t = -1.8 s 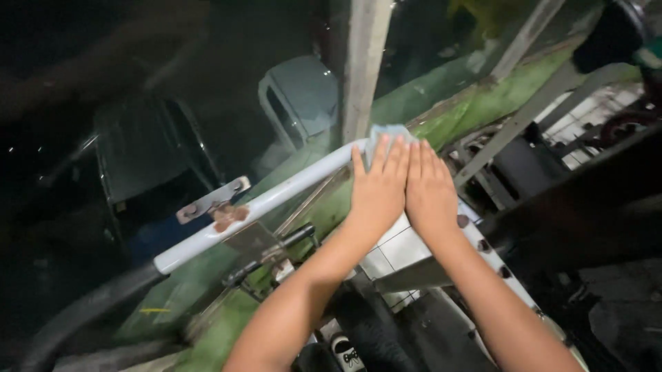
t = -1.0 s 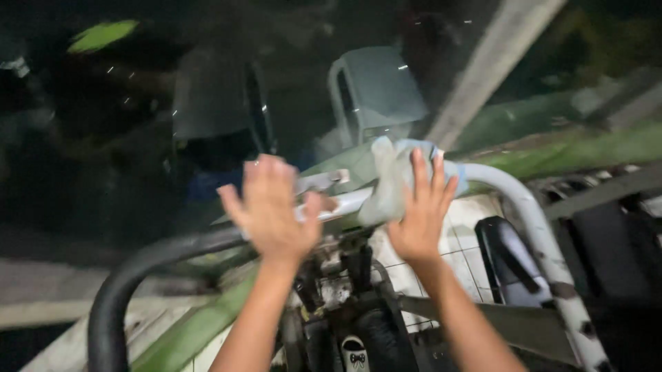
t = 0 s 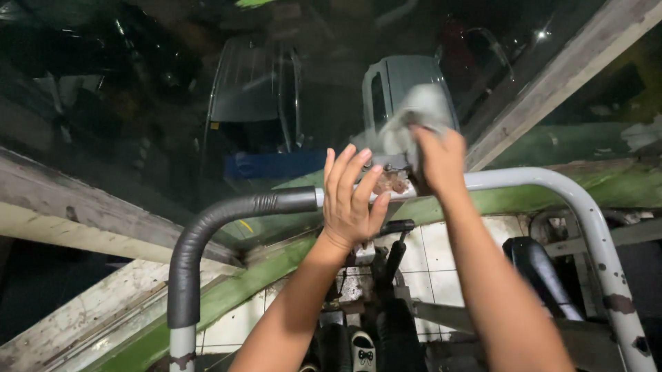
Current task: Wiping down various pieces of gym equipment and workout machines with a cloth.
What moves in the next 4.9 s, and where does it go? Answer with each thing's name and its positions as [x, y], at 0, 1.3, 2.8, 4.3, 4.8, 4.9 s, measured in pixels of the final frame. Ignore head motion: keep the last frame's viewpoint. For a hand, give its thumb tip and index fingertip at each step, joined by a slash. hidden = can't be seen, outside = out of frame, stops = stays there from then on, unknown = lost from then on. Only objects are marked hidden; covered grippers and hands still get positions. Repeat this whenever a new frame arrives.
gray cleaning cloth with blue trim: [417, 124] [460, 148] outside outside outside outside
left hand: [387, 192]/[378, 169] [395, 177]/[396, 159] outside outside outside outside
right hand: [406, 138]/[405, 139] [447, 176]/[453, 150] outside outside outside outside

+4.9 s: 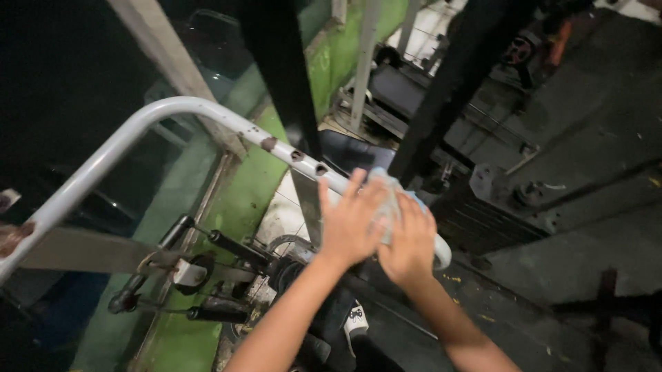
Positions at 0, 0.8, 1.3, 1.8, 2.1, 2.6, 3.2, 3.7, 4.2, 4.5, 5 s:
gray cleaning cloth with blue trim: [388, 200] [317, 205] [318, 164] outside [229, 100] outside outside outside hidden outside outside
left hand: [385, 218]/[384, 190] [303, 202]/[299, 177] [300, 172]/[302, 153] [92, 18]/outside [101, 91]/[135, 14] [12, 81]/outside [6, 38]/outside outside unknown
right hand: [383, 236]/[396, 198] [340, 220]/[327, 191] [337, 185]/[309, 157] [238, 89]/outside [249, 145]/[239, 97] [106, 46]/outside outside outside unknown

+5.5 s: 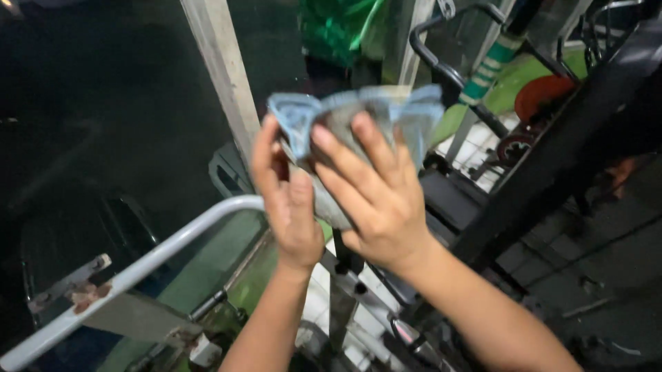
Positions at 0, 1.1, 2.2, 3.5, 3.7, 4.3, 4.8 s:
gray cleaning cloth with blue trim: [352, 145] [359, 177] [392, 169] [363, 258] [401, 195] [320, 254] [323, 198]
left hand: [297, 181]/[268, 130] [331, 178]/[312, 150] [329, 222]/[294, 181] [312, 254]/[306, 224] [291, 203]/[309, 177] [256, 200]/[309, 187] [272, 216]/[314, 204]
right hand: [338, 202]/[323, 161] [363, 216]/[344, 184] [398, 189]/[390, 165] [353, 269]/[352, 271] [360, 244]/[354, 228] [318, 294]/[315, 262] [298, 240]/[287, 204]

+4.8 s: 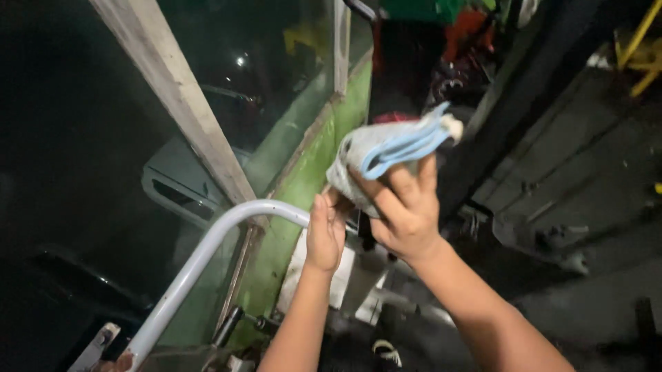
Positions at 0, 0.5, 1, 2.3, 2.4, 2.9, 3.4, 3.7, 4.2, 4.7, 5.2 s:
gray cleaning cloth with blue trim: [388, 155] [402, 220] [503, 178] [546, 140] [547, 143] outside outside outside outside outside outside
left hand: [317, 198]/[347, 175] [395, 238]/[374, 212] [507, 193]/[493, 166] [555, 145]/[536, 128] [560, 148]/[539, 133] outside outside outside outside/[658, 74] outside [654, 89]/[656, 73]
right hand: [371, 203]/[359, 171] [421, 258]/[402, 226] [508, 202]/[513, 165] [539, 159]/[546, 126] [544, 162]/[549, 131] [655, 176]/outside outside outside [659, 100]/outside outside [648, 103]/outside

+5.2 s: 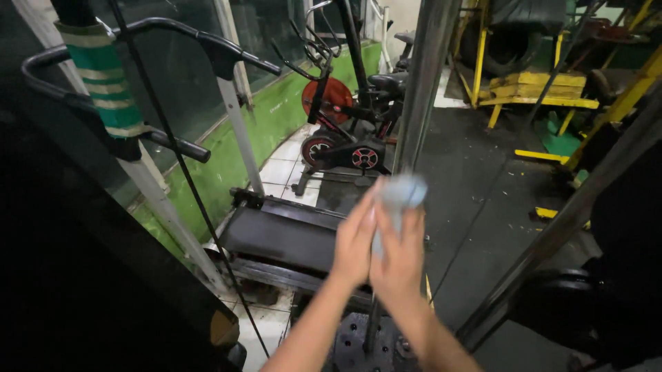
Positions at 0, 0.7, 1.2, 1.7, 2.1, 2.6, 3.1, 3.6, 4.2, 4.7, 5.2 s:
gray cleaning cloth with blue trim: [398, 205] [411, 208] [471, 99] [402, 277] [415, 202] [391, 247] [427, 45] [403, 48] [373, 258] [338, 319] [225, 304]
left hand: [372, 213]/[379, 185] [392, 216]/[382, 191] [423, 136]/[422, 102] [384, 280]/[386, 261] [409, 227]/[390, 186] [391, 256]/[380, 232] [403, 87]/[386, 47] [399, 73]/[392, 44] [368, 270]/[361, 250] [364, 262]/[350, 252] [279, 289]/[276, 290]
right hand: [373, 233]/[379, 201] [397, 234]/[394, 206] [424, 140]/[427, 107] [381, 290]/[382, 267] [403, 225]/[430, 200] [378, 261]/[411, 235] [396, 97]/[446, 56] [394, 85]/[437, 41] [368, 277]/[389, 254] [341, 303]/[347, 279] [262, 331]/[245, 309]

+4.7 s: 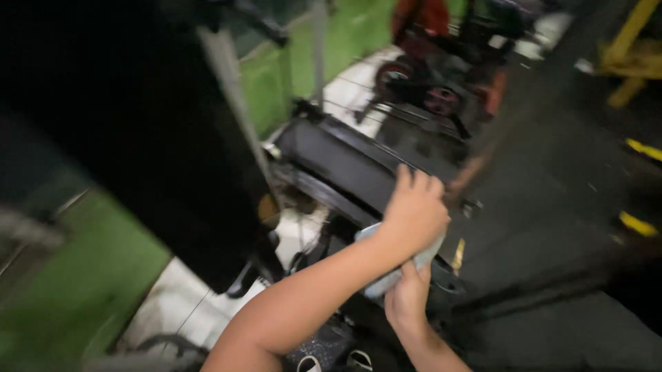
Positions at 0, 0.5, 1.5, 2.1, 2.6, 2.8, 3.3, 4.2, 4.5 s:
gray cleaning cloth with blue trim: [393, 260] [296, 206] [184, 291] [223, 46] [222, 102] [163, 23] outside outside [141, 38]
left hand: [444, 217]/[431, 201] [361, 211]/[357, 212] [58, 288]/[155, 238] [128, 137]/[117, 96] [162, 130]/[149, 100] [141, 105]/[121, 65] outside outside [18, 81]/[35, 66]
right hand: [402, 248]/[414, 227] [321, 243]/[309, 217] [209, 309]/[171, 308] [239, 90]/[215, 6] [230, 141]/[219, 85] [181, 94]/[171, 42] outside outside [145, 109]/[100, 57]

